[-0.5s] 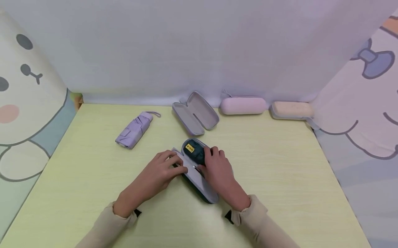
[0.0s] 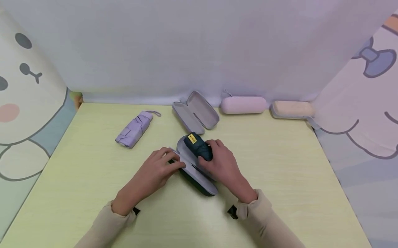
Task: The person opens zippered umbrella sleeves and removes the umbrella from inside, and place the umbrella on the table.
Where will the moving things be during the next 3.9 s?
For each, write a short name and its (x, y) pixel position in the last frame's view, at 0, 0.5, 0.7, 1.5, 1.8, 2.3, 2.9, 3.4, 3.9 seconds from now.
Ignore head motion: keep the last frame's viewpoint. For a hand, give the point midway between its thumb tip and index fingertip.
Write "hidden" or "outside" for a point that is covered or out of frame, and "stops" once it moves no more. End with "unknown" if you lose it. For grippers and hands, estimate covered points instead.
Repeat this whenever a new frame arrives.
dark green umbrella case with grey lining: (194, 168) (189, 160) (188, 159) (185, 156) (182, 154) (173, 148) (171, 144) (171, 139) (172, 134)
dark green folded umbrella: (203, 152) (224, 146) (233, 147) (242, 145) stops
left hand: (180, 170) (169, 165) (167, 165) (163, 162) (160, 161) (151, 158) (149, 152) (150, 145) (151, 141)
right hand: (203, 152) (225, 144) (234, 146) (245, 142) (244, 141) (250, 122) (251, 110) (251, 107) (251, 105)

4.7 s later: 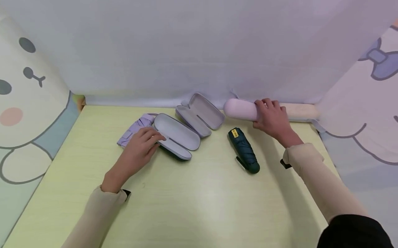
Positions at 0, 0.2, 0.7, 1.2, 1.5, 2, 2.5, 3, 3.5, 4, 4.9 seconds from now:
pink zippered umbrella case: (248, 110) (247, 114) (238, 130) (227, 157) (222, 171) (219, 188) (218, 194) (214, 195) (213, 193) stops
left hand: (160, 143) (162, 148) (174, 155) (192, 161) (196, 164) (200, 179) (198, 184) (195, 185) (192, 181) (190, 181) (188, 185)
right hand: (257, 113) (256, 116) (250, 132) (240, 158) (234, 171) (229, 188) (228, 195) (226, 199) stops

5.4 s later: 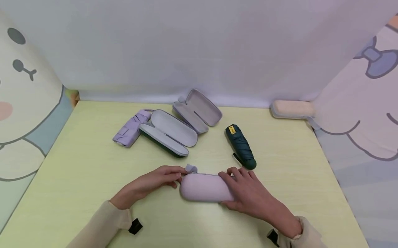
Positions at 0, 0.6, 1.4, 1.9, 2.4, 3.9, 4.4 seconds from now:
left hand: (184, 177) (190, 172) (192, 173) (191, 173) (186, 172) (177, 176) (175, 180)
right hand: (221, 192) (221, 192) (219, 191) (213, 191) (214, 189) stops

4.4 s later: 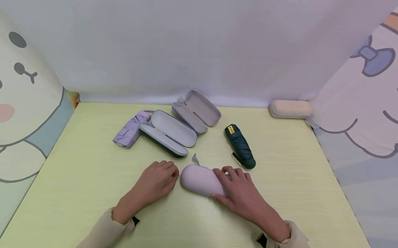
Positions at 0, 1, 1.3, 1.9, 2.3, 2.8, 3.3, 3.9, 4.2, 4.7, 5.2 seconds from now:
pink zippered umbrella case: (208, 183) (208, 182) (207, 181) (208, 181) (211, 184) (218, 183) (217, 182) (216, 181) (216, 177) (216, 175) (215, 173)
left hand: (174, 180) (175, 184) (177, 184) (184, 176) (189, 170) (199, 160) (198, 159) (197, 161) (199, 164) (199, 165) (199, 168)
right hand: (212, 186) (212, 185) (212, 186) (212, 184) (210, 185) (216, 178) (214, 176) (212, 174) (213, 171) (212, 169) (212, 167)

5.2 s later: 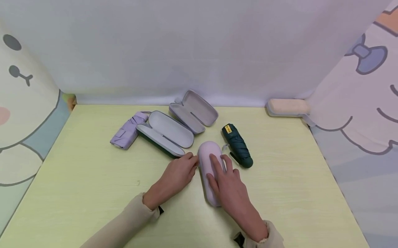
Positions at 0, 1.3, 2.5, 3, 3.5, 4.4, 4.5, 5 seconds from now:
pink zippered umbrella case: (213, 173) (211, 168) (211, 166) (210, 165) (210, 164) (208, 166) (207, 167) (205, 169)
left hand: (197, 168) (197, 176) (198, 190) (199, 196) (196, 197) (182, 189) (179, 185) (174, 170)
right hand: (209, 167) (208, 161) (208, 158) (208, 157) (209, 157) (210, 168) (210, 168) (208, 172)

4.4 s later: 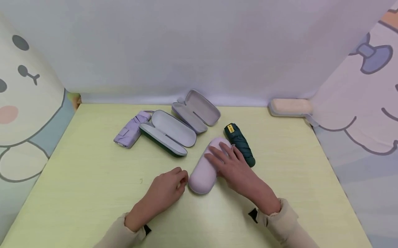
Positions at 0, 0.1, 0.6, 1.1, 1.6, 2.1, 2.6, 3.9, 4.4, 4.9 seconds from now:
left hand: (184, 187) (181, 183) (176, 169) (177, 163) (175, 165) (175, 167) (176, 166) (177, 177) (180, 181) (186, 183)

